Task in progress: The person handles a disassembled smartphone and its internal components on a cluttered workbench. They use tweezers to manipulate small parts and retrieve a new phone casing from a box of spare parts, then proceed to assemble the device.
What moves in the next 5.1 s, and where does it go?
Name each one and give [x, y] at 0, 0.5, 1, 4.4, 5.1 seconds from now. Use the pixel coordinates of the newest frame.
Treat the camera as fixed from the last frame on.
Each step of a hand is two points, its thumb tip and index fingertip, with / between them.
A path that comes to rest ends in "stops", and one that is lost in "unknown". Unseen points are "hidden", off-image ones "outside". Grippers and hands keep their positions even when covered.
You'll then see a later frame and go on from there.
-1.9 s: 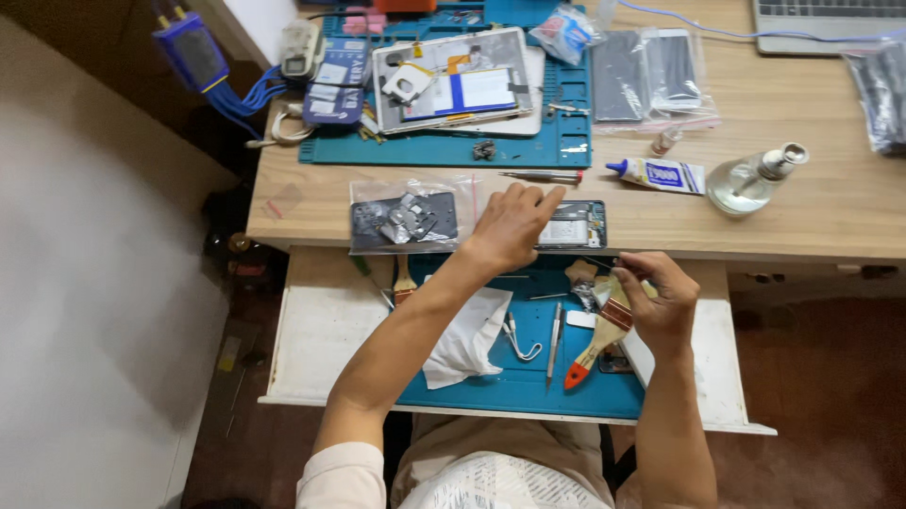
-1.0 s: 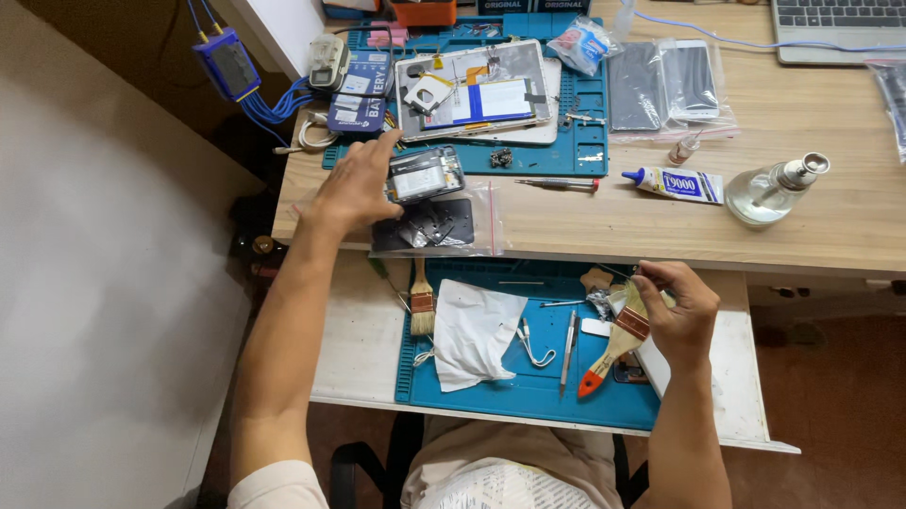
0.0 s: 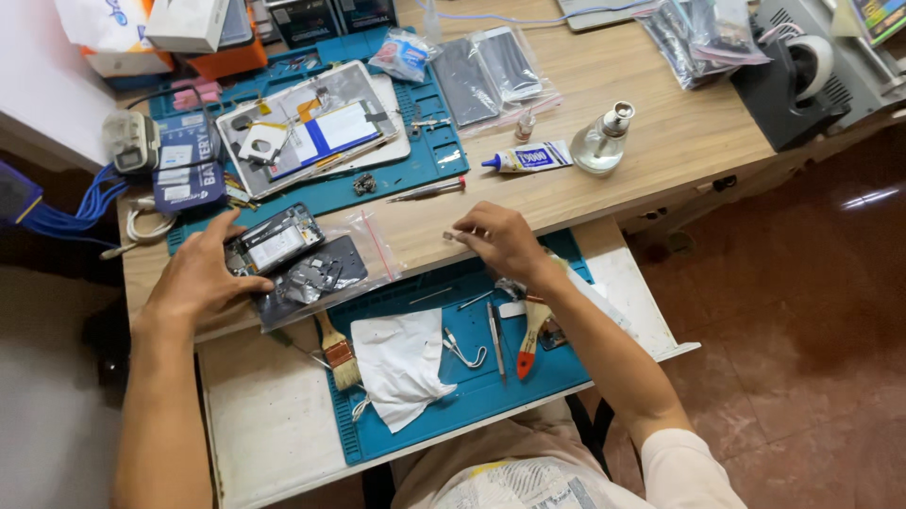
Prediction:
tiny square camera module: [450, 235] [463, 234] hidden [420, 240] [420, 240]
cardboard box of spare parts: hidden hidden hidden [852, 58] [655, 140]
bagged blue and black phone: hidden hidden hidden outside [713, 160]
left hand: [272, 291]/[237, 211] [274, 286]/[236, 215] [269, 273]/[229, 211] [457, 424]/[453, 418] [520, 389]/[518, 388]
right hand: [456, 238]/[454, 230] [475, 238]/[472, 227] [431, 240]/[430, 236] [837, 128]/[880, 79] [699, 176]/[672, 164]

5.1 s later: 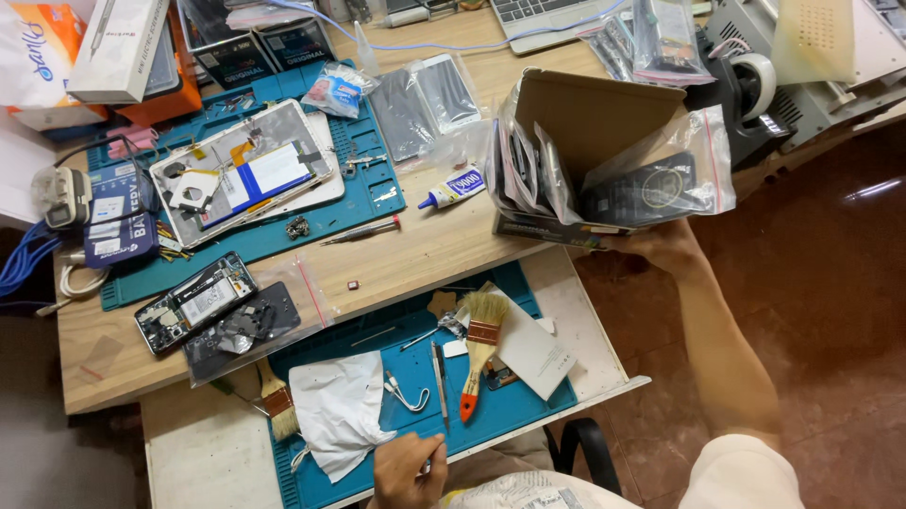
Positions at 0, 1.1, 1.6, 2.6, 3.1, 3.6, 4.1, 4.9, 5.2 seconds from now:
cardboard box of spare parts: [592, 170] [564, 161] stops
bagged blue and black phone: [651, 188] [618, 161] [663, 218] [634, 145] [562, 161] [562, 161] [562, 161] [562, 161] [620, 161]
clear bag of small parts: hidden hidden [616, 165] [616, 165] [616, 165] [639, 154] [644, 146] [621, 155] hidden
left hand: [444, 443]/[443, 441] [440, 389]/[441, 383] [432, 386]/[437, 382] [438, 381]/[443, 377] stops
right hand: [636, 206]/[611, 193] [634, 169]/[664, 142] [735, 175]/[678, 113] [671, 147]/[697, 142] [677, 157]/[670, 146] [687, 123]/[688, 134] [713, 100]/[713, 110] [592, 181]/[619, 162] [656, 149]/[661, 139]

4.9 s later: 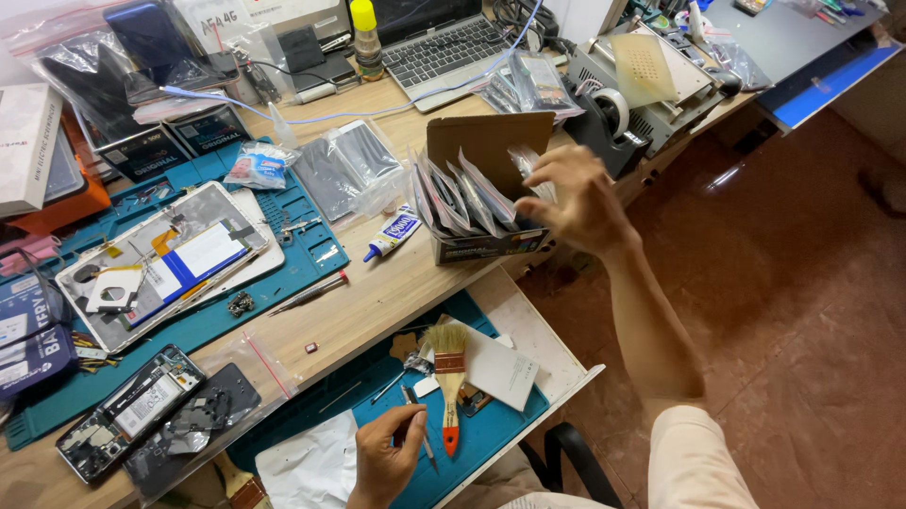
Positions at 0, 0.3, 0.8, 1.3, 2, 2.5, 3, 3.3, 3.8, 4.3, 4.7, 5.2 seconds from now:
bagged blue and black phone: [488, 191] [532, 182] [534, 182] [540, 191] stops
bagged silver phone frame: [471, 202] [471, 202] [471, 202] [489, 189] [530, 170] [510, 229] [386, 363] [341, 399] [360, 418] [365, 408] [373, 415] [371, 420]
left hand: [424, 416]/[427, 410] [422, 415]/[426, 410] [427, 416]/[430, 411] [424, 418]/[428, 412] [427, 419]/[430, 414] [429, 419]/[432, 412] [428, 427]/[348, 371] [375, 436]/[358, 369] [314, 433]/[387, 383] [318, 416]/[385, 372] [332, 434]/[402, 384] [320, 427]/[405, 392]
right hand: [514, 202]/[531, 183] [557, 168]/[559, 160] [536, 185]/[534, 163] [510, 193]/[504, 190] [613, 127]/[600, 139] [580, 162]/[570, 175] [431, 314]/[440, 322] [371, 360]/[355, 347] [384, 332]/[376, 331] [380, 324]/[389, 329] [377, 345]/[379, 349] [383, 343]/[370, 340]

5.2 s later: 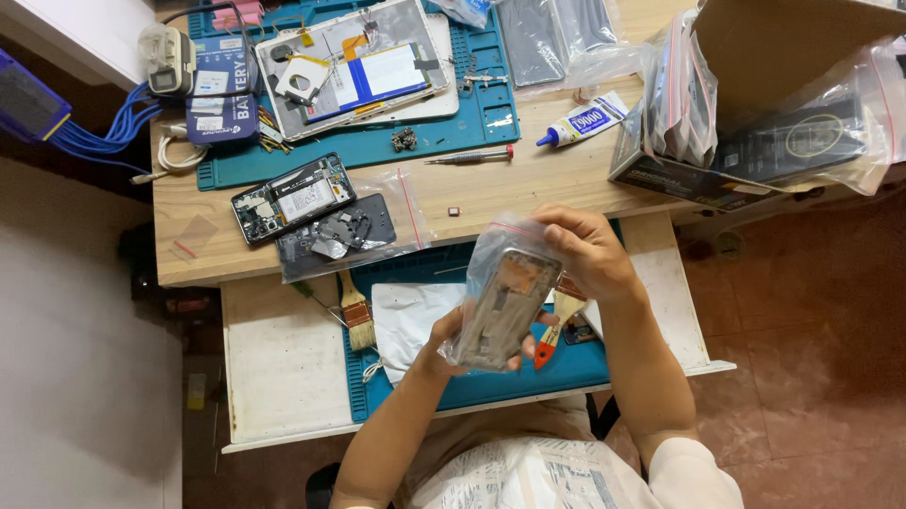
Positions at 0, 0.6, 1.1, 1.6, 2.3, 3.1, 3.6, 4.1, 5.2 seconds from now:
bagged silver phone frame: [507, 304] [498, 302] [501, 291] [482, 277] [496, 290] [499, 298] [515, 303] [531, 290] [526, 318]
left hand: [456, 287]/[546, 293] [451, 286]/[535, 287] [455, 254]/[499, 272] [457, 264]/[462, 295] [490, 291]/[499, 321] [493, 298]/[473, 266] [502, 307]/[501, 285] [522, 300]/[510, 278] [543, 315]/[506, 289]
right hand: [543, 236]/[528, 226] [542, 233]/[550, 236] [539, 244]/[555, 252] [473, 299]/[515, 303] [500, 293]/[521, 303] [505, 323]/[501, 289] [521, 334]/[509, 294] [569, 300]/[539, 273] [553, 337]/[560, 338]

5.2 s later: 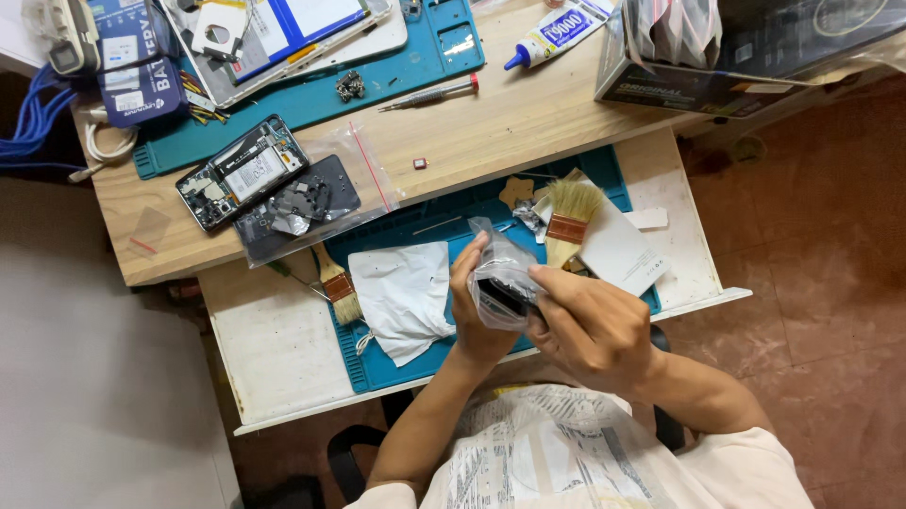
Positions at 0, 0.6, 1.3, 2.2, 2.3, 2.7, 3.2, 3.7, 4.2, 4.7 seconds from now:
bagged silver phone frame: [503, 281] [519, 290] [536, 267] [536, 253] [538, 252] [546, 238] outside outside stops
left hand: [524, 274]/[478, 251] [528, 282]/[483, 263] [558, 299]/[498, 234] [450, 261]/[468, 237] [451, 260]/[470, 233] [477, 243]/[487, 207] [511, 255]/[523, 232] [505, 250]/[512, 228] [504, 255]/[512, 233] [504, 260]/[512, 235]
right hand: [529, 304]/[538, 303] [548, 313]/[556, 313] [565, 273]/[575, 283] [612, 238]/[596, 247] [615, 236]/[595, 241] [583, 264]/[597, 214] outside outside outside outside

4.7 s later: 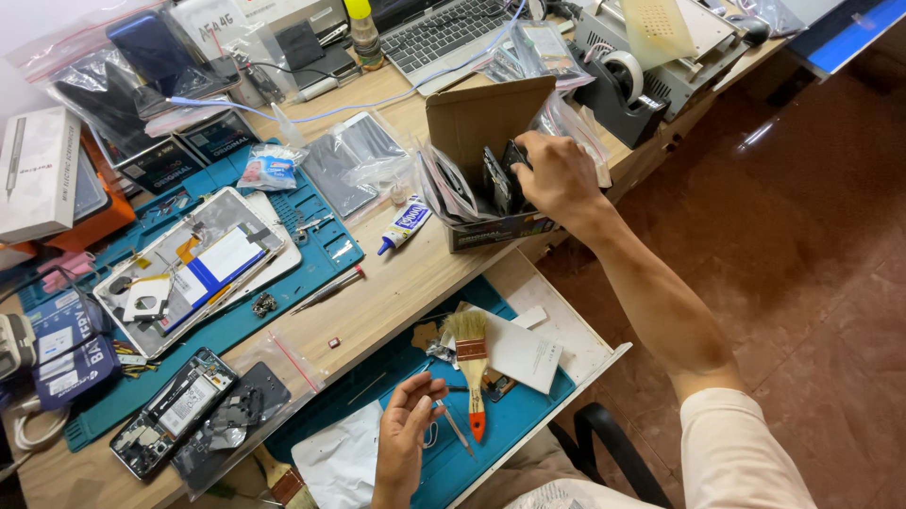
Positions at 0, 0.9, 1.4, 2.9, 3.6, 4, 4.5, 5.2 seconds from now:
stack of black phone frames and screens: [507, 173] [502, 170] [519, 134] [426, 410] [394, 388] [403, 396] [395, 396] [403, 385]
left hand: [427, 397]/[429, 374] [428, 399]/[431, 376] [427, 400]/[431, 375] [386, 411]/[450, 393] [423, 414]/[375, 371] [391, 407]/[384, 369] [355, 402]/[394, 393] [365, 397]/[387, 404]
right hand: [517, 168]/[520, 140] [496, 168]/[517, 164] [532, 105]/[557, 89] [434, 309]/[411, 349] [409, 407]/[389, 330] [412, 390]/[390, 328] [417, 364]/[397, 325] [413, 358]/[390, 334]

